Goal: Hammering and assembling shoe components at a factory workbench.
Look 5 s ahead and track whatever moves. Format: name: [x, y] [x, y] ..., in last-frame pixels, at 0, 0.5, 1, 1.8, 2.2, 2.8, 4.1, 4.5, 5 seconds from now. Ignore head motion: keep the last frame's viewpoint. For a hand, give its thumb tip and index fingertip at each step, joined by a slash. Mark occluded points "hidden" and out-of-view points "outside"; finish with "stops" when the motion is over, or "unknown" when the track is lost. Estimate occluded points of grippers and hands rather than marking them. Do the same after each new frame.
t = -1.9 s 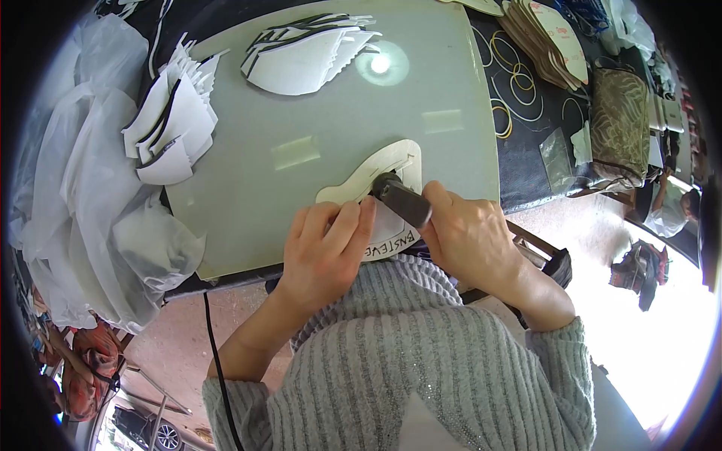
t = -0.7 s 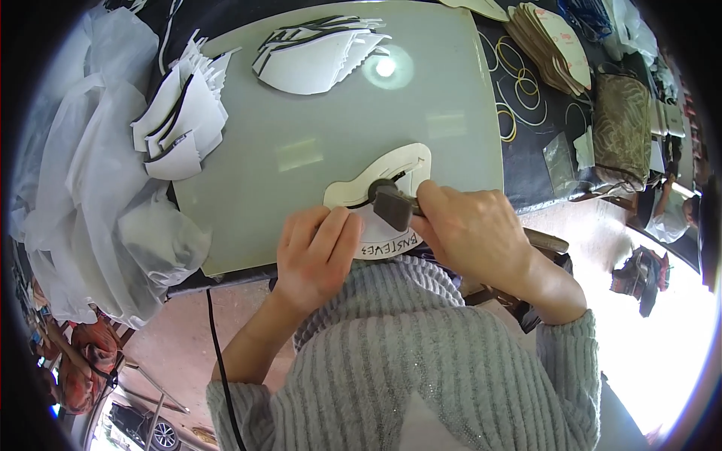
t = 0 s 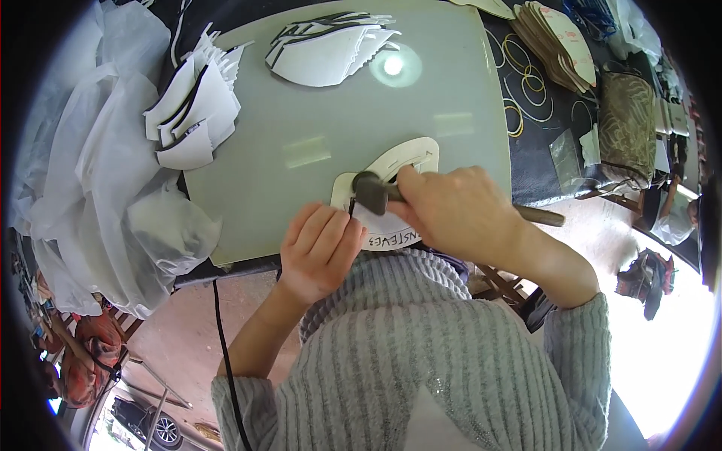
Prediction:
wooden-handled hammer: [371, 193] [412, 168] [451, 98] [442, 109] [444, 97] [436, 97] [451, 81] stops
cream template with lettering: [389, 194] [387, 200] [389, 194] [405, 194] [390, 190] stops
white shoe piece with black trim: [381, 222] [383, 210] [384, 202] [256, 152] [199, 133] [196, 155] stops
white shoe piece with black trim: [314, 60] [314, 60] [314, 60] [314, 60] [314, 60] [330, 54] [341, 149] [360, 190] [366, 191]
left hand: [356, 229]/[355, 222] [334, 205]/[328, 190] [344, 191]/[326, 188] [387, 185]/[376, 200] [219, 151]/[209, 166] [318, 69]/[307, 51] [317, 150]/[304, 138] [340, 189]/[327, 175] [347, 191]/[333, 180]
right hand: [393, 211]/[423, 199] [414, 191]/[449, 190] [442, 146]/[468, 149] [447, 121]/[429, 147] [449, 117]/[436, 143] [439, 113]/[431, 138] [456, 126]/[476, 77] outside outside

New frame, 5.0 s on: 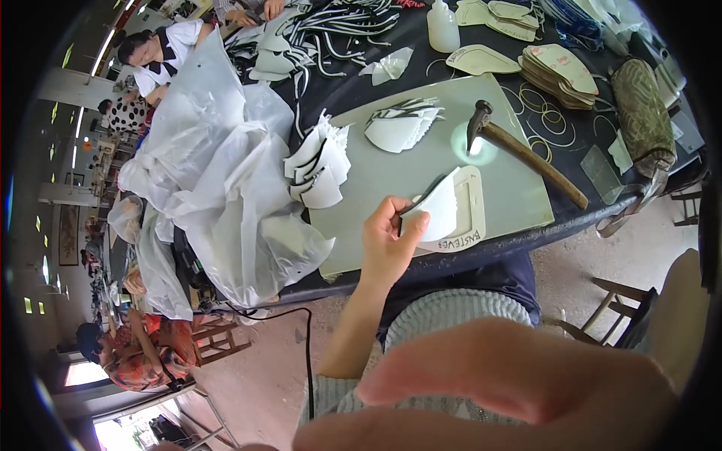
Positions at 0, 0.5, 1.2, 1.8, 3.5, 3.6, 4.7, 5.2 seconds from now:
cream template with lettering: [465, 214] [465, 214] [460, 214] [463, 213] [457, 213] [458, 213] [450, 204] [468, 209]
white shoe piece with black trim: [434, 210] [418, 207] [452, 200] [452, 205] [451, 209] [451, 209] [454, 214] [467, 210]
left hand: [424, 216]/[415, 211] [414, 212]/[405, 209] [447, 210]/[436, 185] [444, 216]/[435, 196] [434, 219]/[427, 202] [433, 219]/[427, 201] [467, 262]/[455, 230] [456, 205]/[451, 186]
right hand: [546, 429]/[509, 394] [601, 441]/[573, 420] [490, 242]/[481, 219] [485, 247]/[481, 219] [491, 245]/[472, 223] [491, 246]/[470, 224] [472, 241]/[461, 197] [521, 163]/[513, 137]

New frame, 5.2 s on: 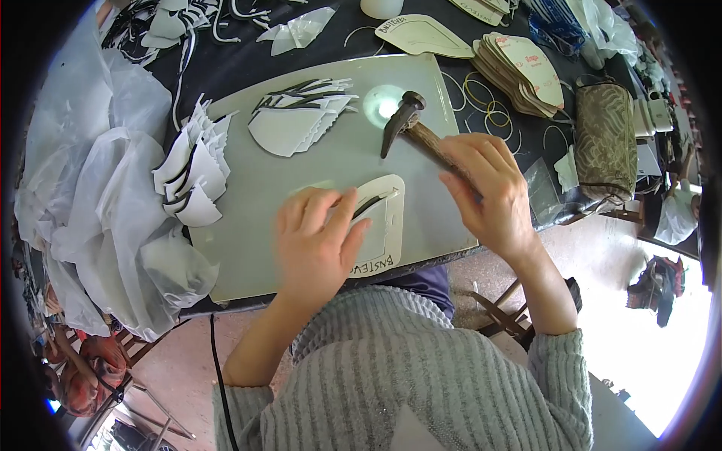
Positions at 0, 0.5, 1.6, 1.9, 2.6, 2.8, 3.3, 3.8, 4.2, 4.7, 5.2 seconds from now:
wooden-handled hammer: [415, 130] [429, 149] [405, 200] [411, 208] [412, 207] [421, 205] [418, 206] [401, 210] [420, 194] [413, 205] [404, 199]
left hand: [361, 221]/[355, 198] [367, 222]/[375, 205] [368, 228]/[373, 209] [366, 234]/[373, 211] [367, 233]/[371, 214] [366, 237]/[370, 216] [366, 235]/[368, 214] [364, 231]/[365, 214] [360, 244]/[365, 223] [360, 244]/[363, 223] [352, 244]/[360, 227]
right hand: [451, 177]/[447, 147] [440, 174]/[460, 168] [413, 217]/[438, 204] [414, 221]/[439, 212] [413, 222]/[437, 214] [411, 222]/[435, 213] [416, 222]/[430, 212] [399, 223]/[430, 218] [404, 216]/[436, 211] [408, 226]/[428, 217] [404, 220]/[434, 216]

